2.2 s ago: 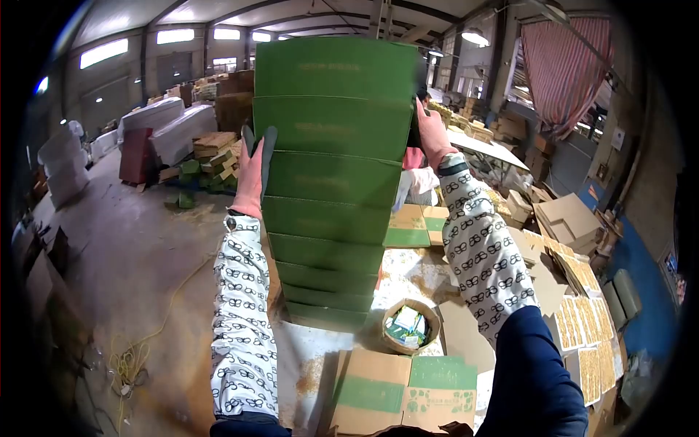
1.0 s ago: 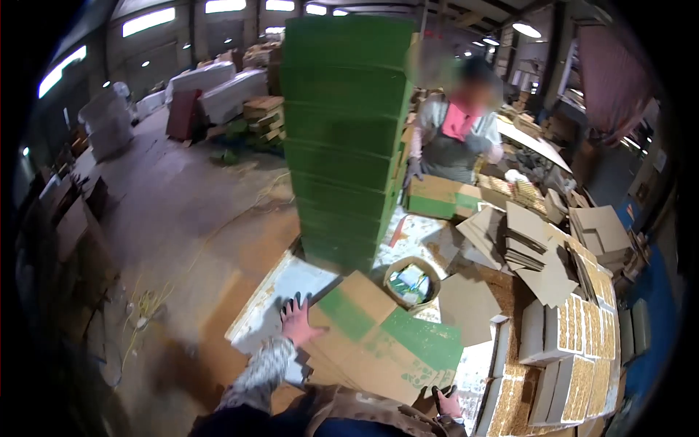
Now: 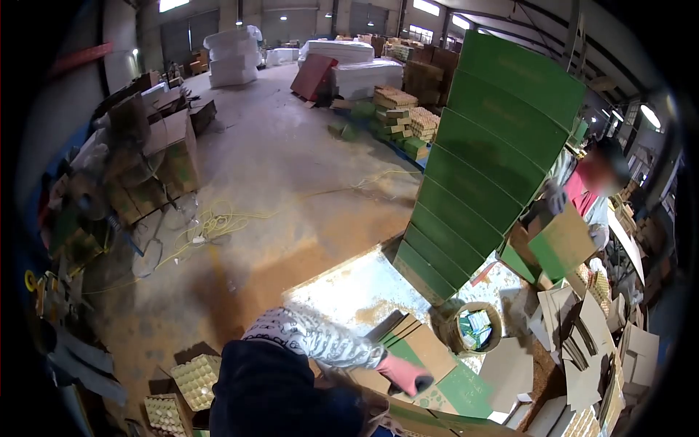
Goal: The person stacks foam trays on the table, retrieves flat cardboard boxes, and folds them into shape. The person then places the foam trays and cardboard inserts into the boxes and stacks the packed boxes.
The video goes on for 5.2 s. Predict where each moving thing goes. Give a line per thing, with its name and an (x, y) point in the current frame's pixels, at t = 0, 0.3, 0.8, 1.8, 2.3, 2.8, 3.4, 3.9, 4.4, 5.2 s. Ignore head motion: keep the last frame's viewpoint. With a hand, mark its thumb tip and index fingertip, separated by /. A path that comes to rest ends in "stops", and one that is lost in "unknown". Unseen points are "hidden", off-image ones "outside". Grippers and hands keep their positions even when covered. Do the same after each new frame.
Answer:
green and brown cardboard box: (448, 422) (475, 421) (460, 380) (451, 378) (433, 384) (445, 389) (404, 410) (439, 393) (429, 396) (429, 396)
white foam tray with husks: (576, 432) (576, 432) (576, 432) (576, 432) (580, 430) (556, 416) (470, 395) (450, 396) (431, 395) hidden
cardboard insert sheet: hidden hidden hidden hidden hidden hidden (531, 403) (531, 403) (504, 421) (462, 395)
left hand: (418, 396)/(427, 389) (432, 418)/(459, 400) (427, 412)/(433, 405) (445, 343)/(452, 332) (441, 345)/(441, 330) (451, 344)/(453, 337) (446, 347)/(448, 341) (442, 356)/(451, 343) (476, 327)/(487, 315) (424, 370)/(450, 349)
right hand: (446, 390)/(466, 367) (453, 391)/(469, 368) (446, 407)/(445, 388) outside/(469, 434) (579, 435)/outside outside (484, 432)/(500, 422) (469, 421)/(479, 416) outside (434, 427)/(443, 411)

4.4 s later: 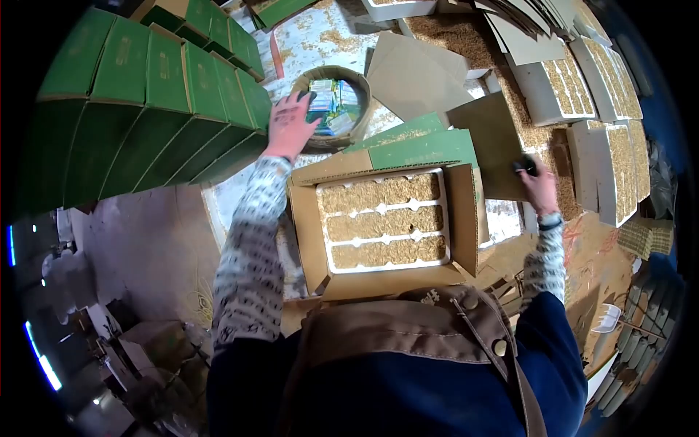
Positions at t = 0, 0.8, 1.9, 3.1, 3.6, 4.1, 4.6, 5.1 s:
stack of green boxes: (142, 120) (142, 120) (142, 120) (142, 120) (139, 95) (151, 84) (96, 111) (102, 112)
green and brown cardboard box: (384, 224) (384, 224) (395, 197) hidden hidden hidden hidden hidden
cardboard insert sheet: (491, 144) (385, 243) (379, 192) hidden hidden hidden hidden hidden
left hand: (318, 120)/(307, 96) (318, 274)/(294, 242) (314, 223)/(333, 213) unknown
right hand: (527, 168)/(533, 154) (415, 283)/(396, 267) (471, 191)/(460, 174) unknown

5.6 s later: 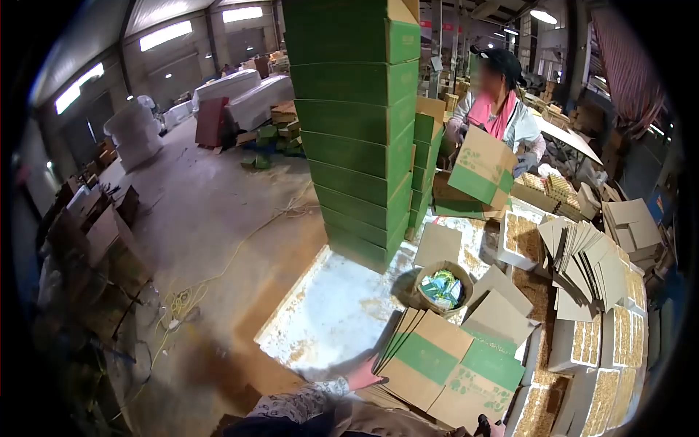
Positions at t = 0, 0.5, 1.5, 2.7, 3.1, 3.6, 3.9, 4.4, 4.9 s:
green and brown cardboard box: (453, 371) (492, 395) (474, 358) (470, 360) (455, 366) stops
left hand: (388, 379)/(381, 352) (428, 428)/(424, 408) (425, 405)/(454, 374) (444, 367)/(446, 322) (446, 353)/(440, 328) (443, 349)/(439, 333) stops
right hand: (471, 386)/(483, 370) (570, 378)/(573, 373) (468, 376)/(463, 360) (541, 318)/(548, 303) (489, 359)/(502, 341) (486, 363)/(497, 348) (487, 363)/(496, 350) stops

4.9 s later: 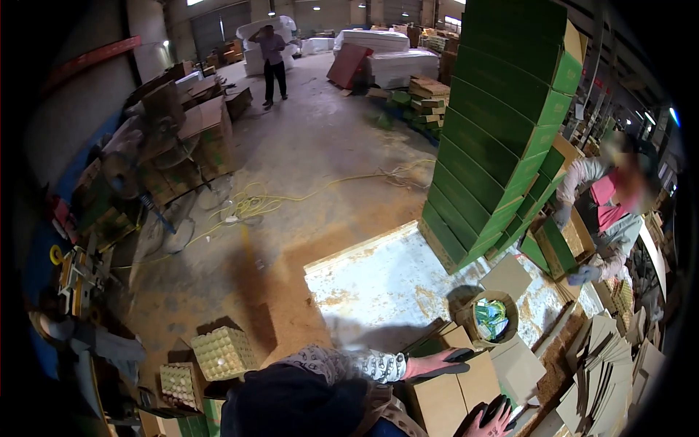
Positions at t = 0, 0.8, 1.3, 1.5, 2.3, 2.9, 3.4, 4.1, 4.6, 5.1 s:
green and brown cardboard box: (459, 393) (459, 393) (493, 381) (452, 382) (456, 399) (435, 402) (466, 402) (452, 402) stops
white foam tray with husks: outside outside outside outside outside (489, 409) (449, 403) (445, 399) stops
cardboard insert sheet: (519, 366) (519, 366) (519, 366) (519, 366) (519, 366) (519, 366) (519, 366) (534, 374) (552, 391) (447, 402)
cardboard insert sheet: hidden hidden hidden hidden hidden hidden hidden (528, 347) (535, 368) (524, 377)
left hand: (466, 367)/(470, 353) (465, 367)/(470, 351) (478, 324)/(486, 333) (452, 339)/(462, 328) (454, 360)/(462, 341) (457, 366)/(463, 349) (459, 375)/(470, 355) (488, 337)/(494, 328) (504, 318)/(509, 314) (437, 372)/(458, 354)
right hand: (489, 402)/(498, 400) (491, 401)/(495, 403) outside outside (473, 422)/(492, 414) outside/(503, 434) (465, 433)/(484, 426) (541, 394)/(548, 389) (548, 416)/(560, 408) (443, 434)/(444, 424)

